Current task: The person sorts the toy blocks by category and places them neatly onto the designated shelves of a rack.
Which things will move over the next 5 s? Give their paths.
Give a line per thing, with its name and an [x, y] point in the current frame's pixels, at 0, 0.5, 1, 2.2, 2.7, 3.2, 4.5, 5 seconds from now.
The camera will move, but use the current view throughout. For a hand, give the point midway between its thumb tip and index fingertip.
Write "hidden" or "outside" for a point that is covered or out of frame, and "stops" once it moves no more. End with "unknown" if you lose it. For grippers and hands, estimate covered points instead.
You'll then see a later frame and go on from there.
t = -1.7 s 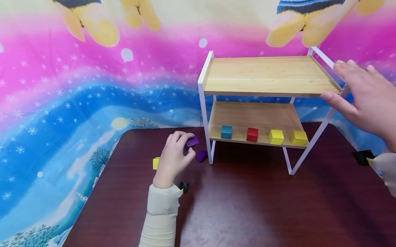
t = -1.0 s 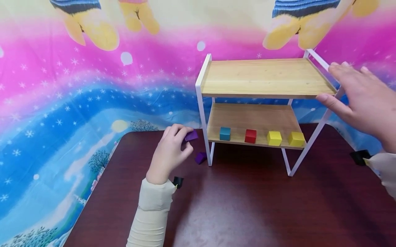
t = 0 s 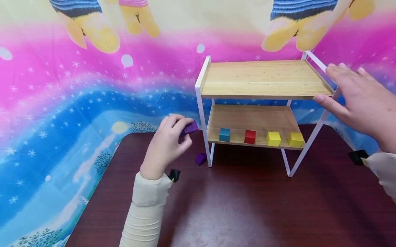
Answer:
purple triangular block: [191, 128] [193, 123] [197, 120] [220, 117] [231, 117] [240, 110] [264, 86] [280, 75]
left hand: [191, 128] [193, 123] [198, 120] [222, 117] [234, 116] [243, 109] [268, 88] [282, 78]

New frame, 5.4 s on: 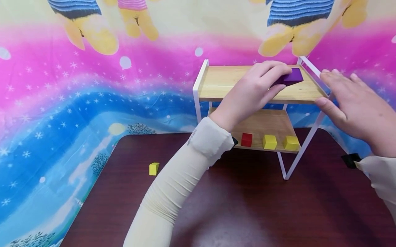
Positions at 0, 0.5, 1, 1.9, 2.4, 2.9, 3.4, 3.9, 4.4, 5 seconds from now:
purple triangular block: [290, 77] [301, 82] [308, 90] [305, 95] [304, 92] [297, 91] stops
left hand: [292, 80] [303, 83] [310, 89] [308, 90] [304, 96] [297, 110] [285, 121] [265, 130] [245, 137] [221, 143]

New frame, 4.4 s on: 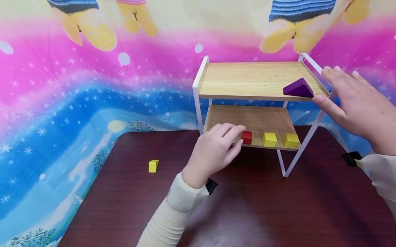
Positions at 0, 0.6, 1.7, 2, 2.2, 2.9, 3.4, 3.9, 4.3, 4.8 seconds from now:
left hand: [246, 135] [221, 141] [195, 141] [194, 144] [194, 146] [197, 153] [199, 155] [202, 157] stops

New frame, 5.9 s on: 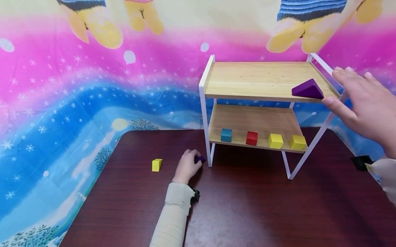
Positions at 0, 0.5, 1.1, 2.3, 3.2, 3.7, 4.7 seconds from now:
purple triangular block: [199, 159] [198, 159] [197, 158] [196, 155] [196, 153] [195, 152] [196, 149]
left hand: [202, 159] [201, 159] [201, 158] [200, 155] [199, 151] stops

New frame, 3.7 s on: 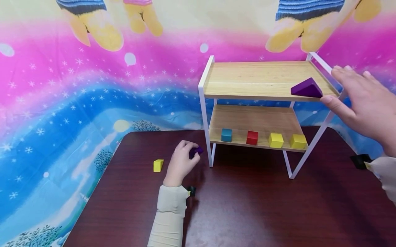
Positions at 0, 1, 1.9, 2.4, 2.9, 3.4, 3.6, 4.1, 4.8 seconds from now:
purple triangular block: [196, 152] [196, 149] [198, 149] [204, 149] [211, 147] [217, 143] [220, 140] [225, 136] [229, 127]
left hand: [199, 151] [200, 148] [202, 148] [208, 149] [215, 147] [221, 142] [223, 140] [229, 136] [232, 129]

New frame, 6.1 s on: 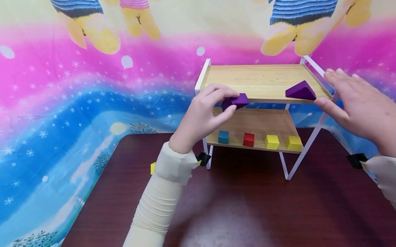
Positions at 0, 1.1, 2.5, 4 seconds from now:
purple triangular block: [236, 102] [244, 86] [268, 89] [270, 93]
left hand: [239, 102] [249, 86] [271, 86] [272, 90]

